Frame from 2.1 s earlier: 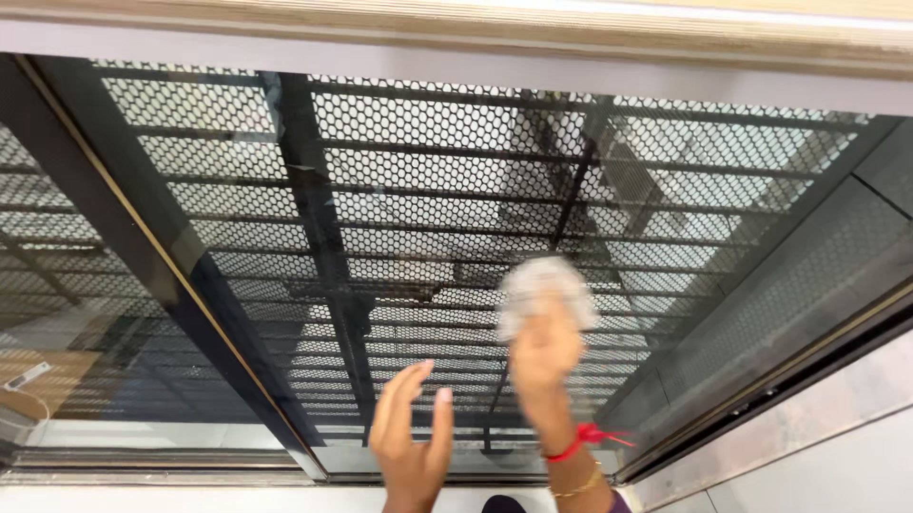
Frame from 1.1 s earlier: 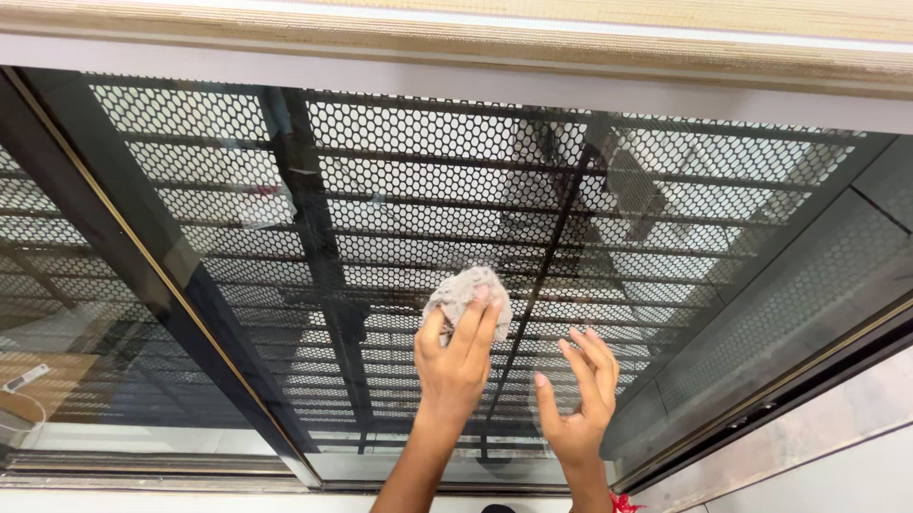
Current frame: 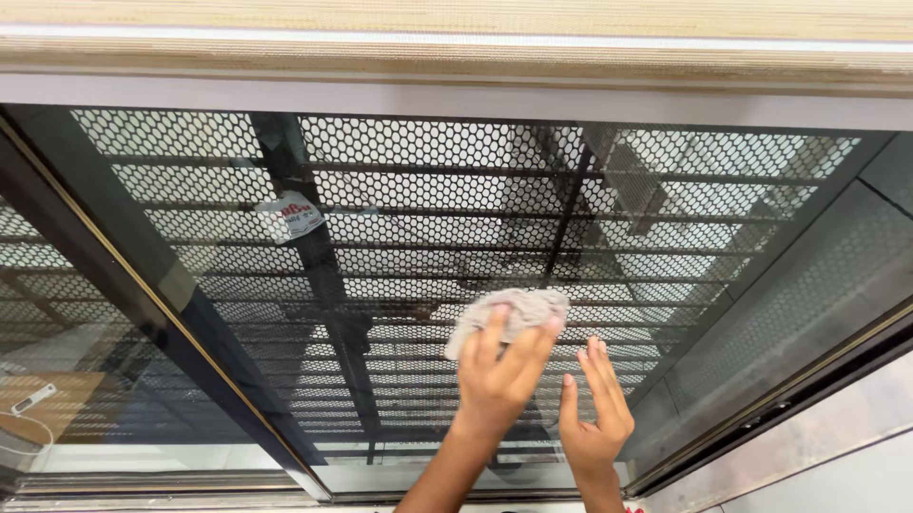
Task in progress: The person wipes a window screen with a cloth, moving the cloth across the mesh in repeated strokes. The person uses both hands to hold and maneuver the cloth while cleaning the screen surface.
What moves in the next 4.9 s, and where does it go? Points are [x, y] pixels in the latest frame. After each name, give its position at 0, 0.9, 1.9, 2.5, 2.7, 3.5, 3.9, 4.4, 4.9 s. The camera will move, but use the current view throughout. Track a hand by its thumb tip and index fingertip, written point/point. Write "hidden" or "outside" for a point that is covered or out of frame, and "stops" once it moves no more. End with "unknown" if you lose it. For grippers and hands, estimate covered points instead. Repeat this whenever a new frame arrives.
small grey-white cleaning cloth: [508, 316] [339, 331] [249, 332] [309, 334] [233, 319] [470, 331] [494, 333] [543, 316] [553, 315]
left hand: [536, 345]/[552, 321] [388, 341]/[355, 322] [303, 336]/[284, 323] [357, 353]/[341, 330] [287, 338]/[263, 315] [495, 346]/[507, 327] [515, 348]/[528, 332] [549, 342]/[567, 322] [564, 342]/[580, 319]
right hand: [572, 374]/[583, 351] [553, 381]/[564, 354] [550, 385]/[559, 353] [553, 380]/[558, 348] [552, 381]/[558, 349] [563, 383]/[568, 354] [568, 393]/[568, 366] [581, 389]/[578, 377] [593, 393]/[591, 379]

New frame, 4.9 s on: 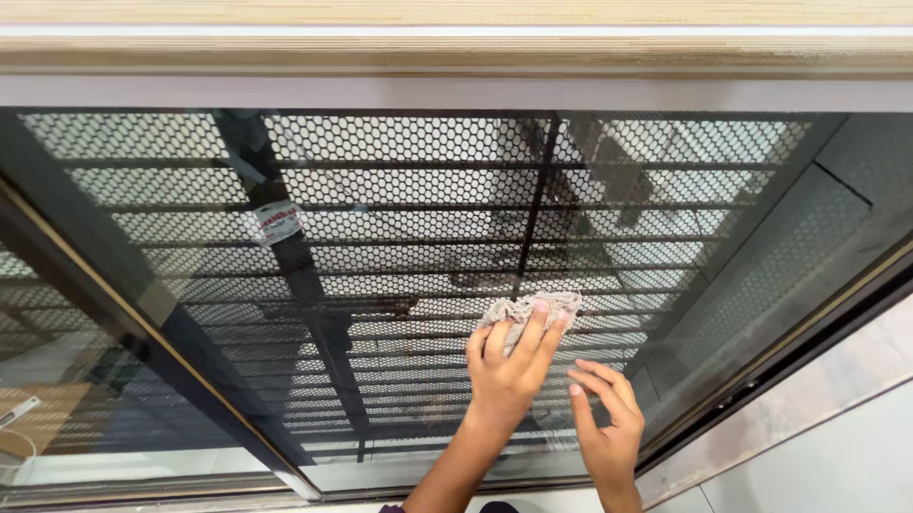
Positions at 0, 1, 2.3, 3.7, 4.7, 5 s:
small grey-white cleaning cloth: [531, 313] [538, 336] [542, 418] [535, 429] stops
left hand: [543, 339]/[558, 316] [551, 367]/[559, 344] [509, 412]/[508, 399] [510, 434]/[512, 394] [532, 428]/[523, 408] [528, 420]/[516, 391]
right hand: [575, 388]/[573, 374] [590, 404]/[591, 384] [560, 417]/[587, 372] [562, 422]/[576, 391] [538, 434]/[542, 416] [540, 426]/[551, 400]

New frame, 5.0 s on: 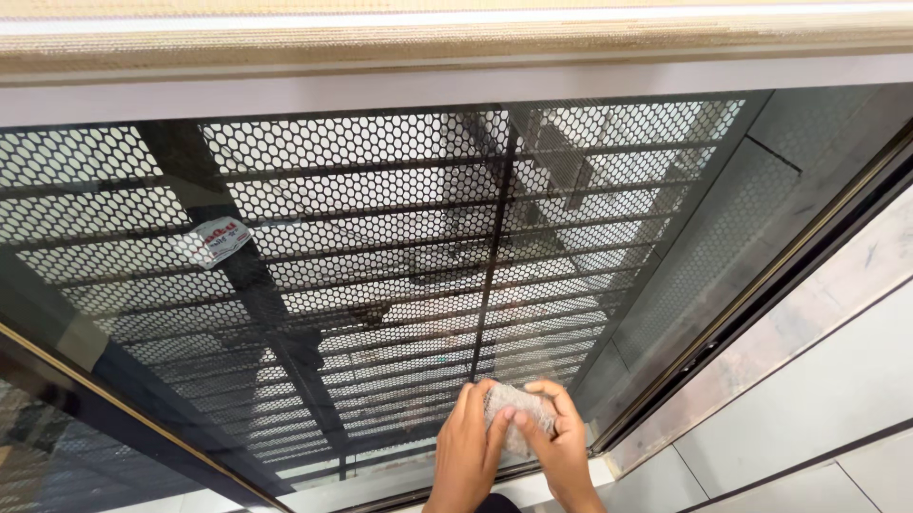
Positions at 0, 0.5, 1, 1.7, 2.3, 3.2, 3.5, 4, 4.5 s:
small grey-white cleaning cloth: [518, 413] [622, 341] [622, 302] [542, 314] [579, 304] [714, 279] [749, 255] [678, 291] [720, 284]
left hand: [506, 409]/[491, 382] [479, 404]/[463, 384] [446, 368]/[443, 345] [497, 369]/[497, 345] [486, 341]/[485, 319] [497, 351]/[488, 329] [498, 355]/[488, 330] stops
right hand: [518, 413]/[525, 386] [616, 343]/[644, 325] [614, 300]/[632, 279] [561, 331]/[553, 296] [588, 323]/[585, 288] [710, 293]/[716, 257] [741, 254]/[759, 233] [685, 306]/[691, 271] [724, 299]/[722, 265]

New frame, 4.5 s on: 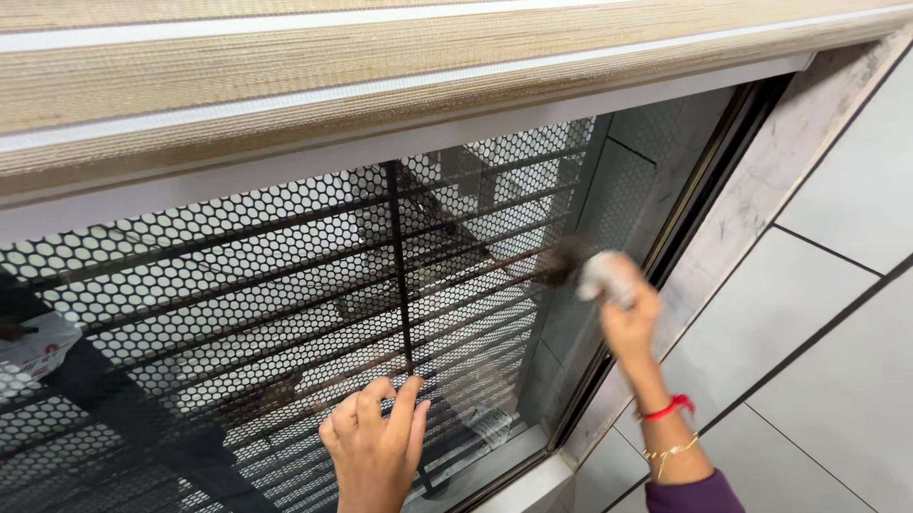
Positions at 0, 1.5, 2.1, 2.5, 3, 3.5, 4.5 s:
small grey-white cleaning cloth: [606, 278] [526, 325] [562, 296] [516, 324] [559, 293] [491, 331] [417, 416]
left hand: [425, 401]/[413, 380] [400, 418]/[389, 408] [400, 418]/[388, 407] [398, 414]/[388, 404] [398, 421]/[389, 409] [399, 421]/[387, 420] [430, 474]/[407, 441]
right hand: [613, 289]/[604, 261] [537, 335]/[529, 308] [557, 301]/[552, 279] [527, 338]/[515, 313] [553, 291]/[551, 273] [497, 337]/[480, 326] [411, 423]/[402, 406]

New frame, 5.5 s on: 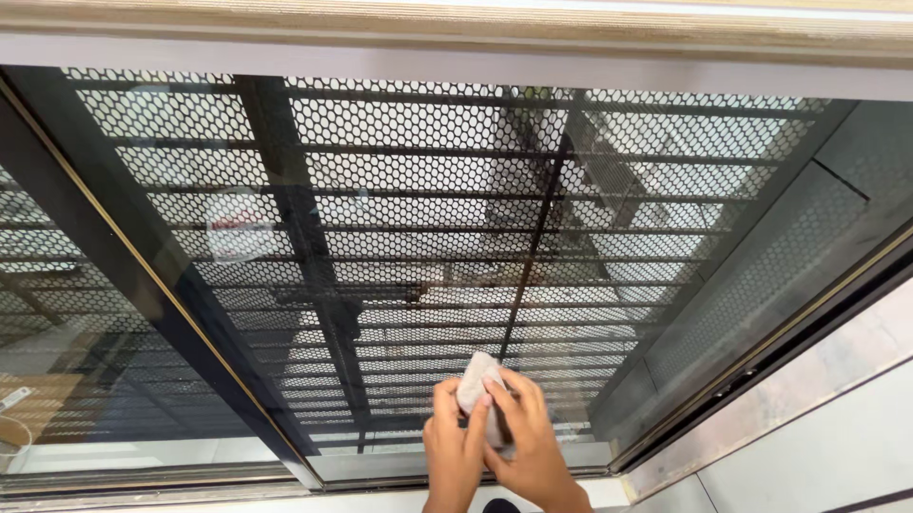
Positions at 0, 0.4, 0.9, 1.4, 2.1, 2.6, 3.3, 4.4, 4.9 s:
small grey-white cleaning cloth: [482, 389] [505, 378] [582, 300] [678, 260] [634, 282] [630, 292] [628, 327] [700, 304] [712, 299]
left hand: [482, 398]/[468, 386] [498, 412]/[482, 384] [431, 360]/[417, 307] [430, 366]/[418, 307] [426, 366]/[414, 306] [427, 370]/[416, 310] stops
right hand: [485, 432]/[495, 382] [513, 403]/[527, 359] [541, 313]/[587, 289] [633, 280]/[692, 258] [623, 308]/[624, 276] [630, 336]/[610, 284] [624, 359]/[608, 324] [675, 316]/[690, 290] [683, 317]/[697, 288]

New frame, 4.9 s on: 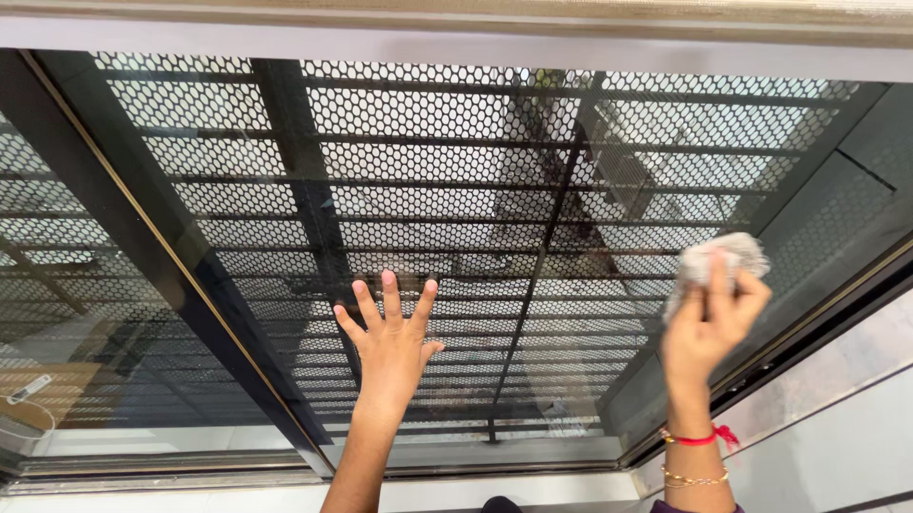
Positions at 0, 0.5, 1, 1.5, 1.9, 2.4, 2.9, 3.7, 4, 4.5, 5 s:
small grey-white cleaning cloth: [718, 269] [630, 276] [628, 293] [657, 274] [662, 283] [683, 259] [603, 293] [570, 317] [613, 283] [574, 284] [622, 279]
left hand: [444, 343]/[433, 282] [442, 345]/[432, 282] [441, 342]/[431, 279] [437, 346]/[432, 282] [438, 344]/[433, 283] [437, 343]/[431, 281] [505, 351]/[474, 304] [555, 333]/[558, 312] [490, 300]/[488, 281] [477, 296]/[474, 269] [474, 295]/[473, 270]
right hand: [689, 289]/[703, 259] [636, 307]/[620, 285] [635, 317]/[617, 290] [657, 306]/[647, 271] [650, 311]/[636, 278] [667, 296]/[677, 264] [610, 336]/[617, 286] [559, 361]/[577, 318] [581, 319]/[608, 280] [555, 317]/[592, 274] [578, 304]/[601, 269]

